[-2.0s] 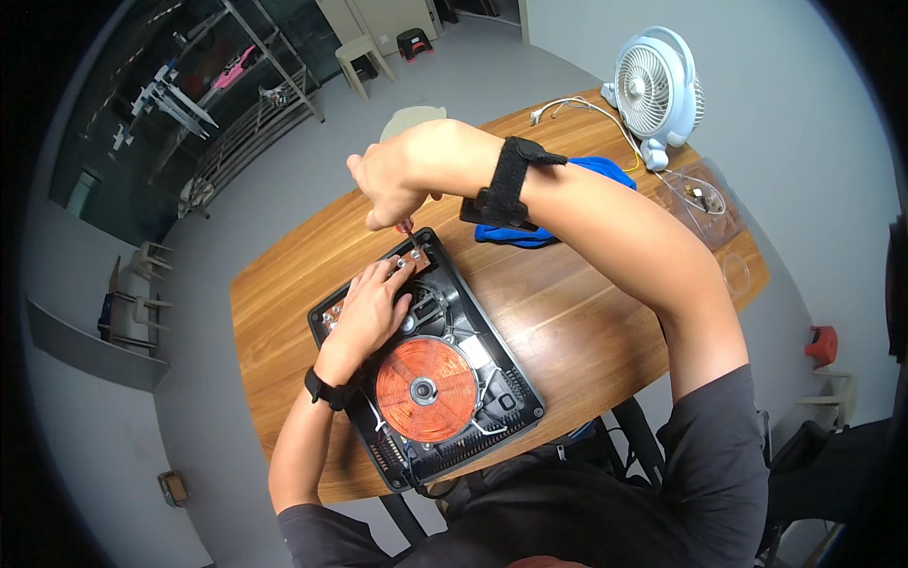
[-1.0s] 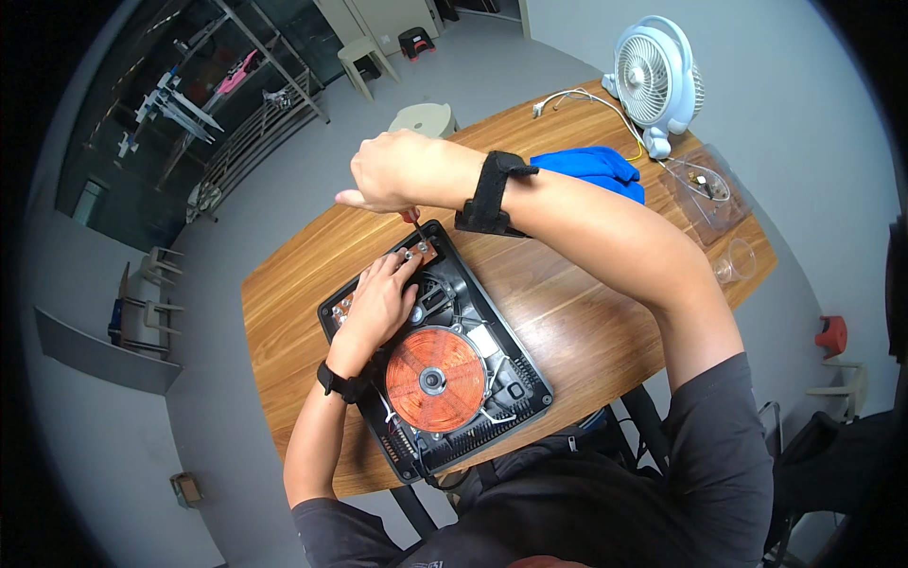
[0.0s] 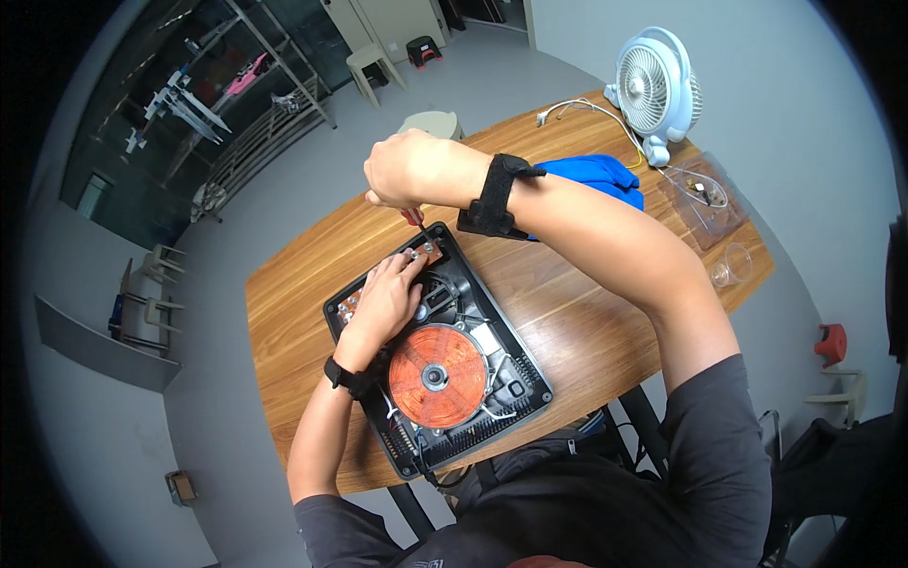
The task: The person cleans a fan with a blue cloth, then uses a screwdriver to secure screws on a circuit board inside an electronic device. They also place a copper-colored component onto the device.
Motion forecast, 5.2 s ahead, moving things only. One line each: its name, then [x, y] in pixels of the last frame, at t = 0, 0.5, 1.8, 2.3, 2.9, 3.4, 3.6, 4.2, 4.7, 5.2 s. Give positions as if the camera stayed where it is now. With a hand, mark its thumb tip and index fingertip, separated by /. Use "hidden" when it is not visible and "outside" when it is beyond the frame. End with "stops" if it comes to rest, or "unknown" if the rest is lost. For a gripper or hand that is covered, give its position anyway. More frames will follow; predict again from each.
right hand: [378, 192]/[408, 191] [383, 205]/[385, 183] [391, 200]/[411, 205] [393, 205]/[406, 209] [408, 216]/[399, 203] [395, 203]/[393, 188] [401, 203]/[389, 186] [407, 209]/[414, 203] [419, 209]/[427, 200] [407, 210]/[429, 205]

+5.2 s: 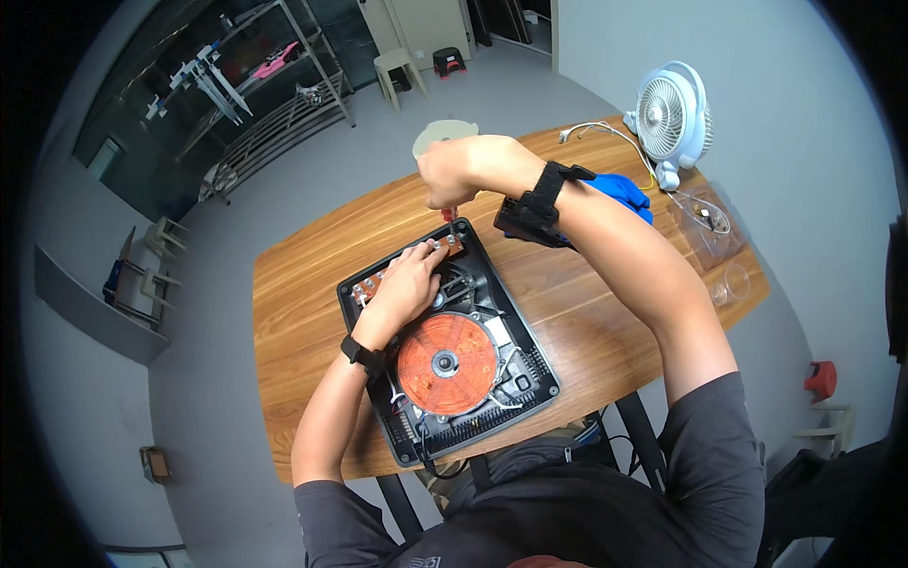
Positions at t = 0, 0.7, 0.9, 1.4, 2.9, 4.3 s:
red-handled screwdriver: [450, 214] [432, 223] [429, 225] [412, 236] [512, 298] [492, 314]
left hand: [435, 277]/[444, 246] [438, 281]/[443, 249] [431, 285]/[436, 252] [380, 307]/[383, 287] [372, 307]/[375, 293] [368, 302]/[358, 283]
right hand: [437, 199]/[458, 198] [443, 202]/[460, 197] [442, 203]/[461, 195] [438, 205]/[464, 197] [546, 290]/[566, 277] [473, 250]/[469, 226]

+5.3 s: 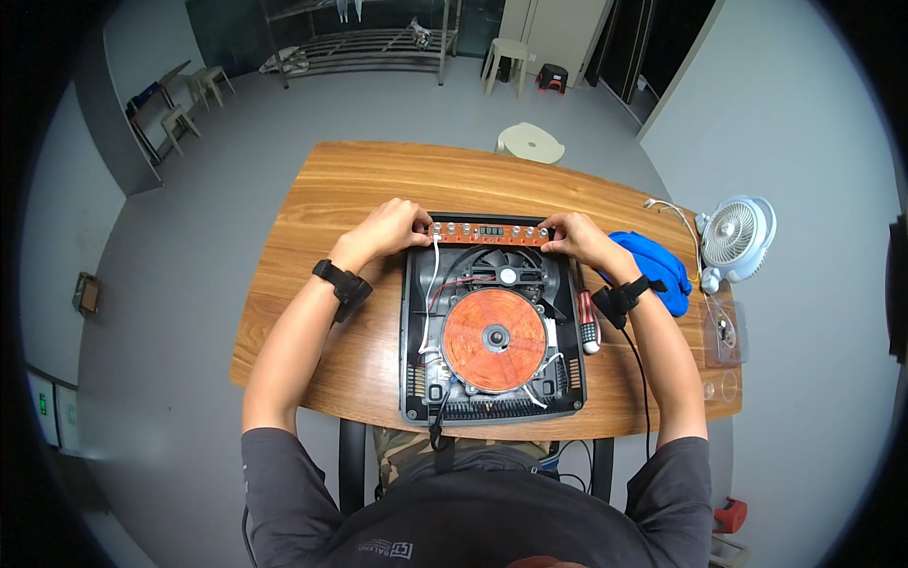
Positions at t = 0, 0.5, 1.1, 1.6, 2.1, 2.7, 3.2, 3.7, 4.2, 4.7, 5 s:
black induction cooker base with copper coil: [492, 319] [492, 319] [492, 319] [492, 319] [491, 320] [524, 316] [599, 318] stops
left hand: [426, 242]/[426, 225] [397, 254]/[403, 234] [324, 323]/[324, 312] [382, 328]/[375, 325] [413, 333]/[390, 335] [440, 328]/[418, 337] [525, 332]/[506, 339] [526, 332]/[513, 338] [537, 392]/[523, 389] [534, 385]/[524, 394] [528, 382]/[519, 391]
right hand: [545, 252]/[543, 229] [544, 250]/[542, 229] [546, 247]/[544, 227] [557, 247]/[559, 218] [567, 314]/[583, 323] [609, 304]/[627, 318] [676, 312]/[691, 326] stops

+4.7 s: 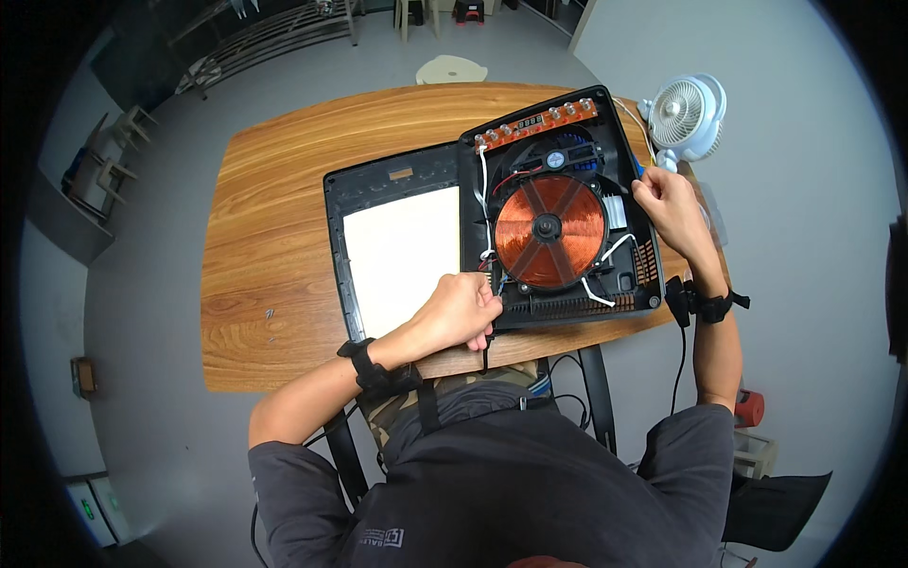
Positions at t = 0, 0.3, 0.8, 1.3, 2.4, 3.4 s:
black induction cooker base with copper coil: [553, 213] [551, 213] [551, 212] [551, 211] [472, 193] [384, 224]
left hand: [497, 302]/[487, 315] [489, 301]/[482, 313] [487, 297]/[474, 315] [489, 299]/[472, 318] [470, 136]/[454, 149] [319, 229]/[293, 218]
right hand: [637, 186]/[658, 200] [636, 182]/[658, 197] [634, 180]/[657, 196] [627, 165]/[651, 186] [441, 90]/[463, 113] [458, 227]/[477, 236]

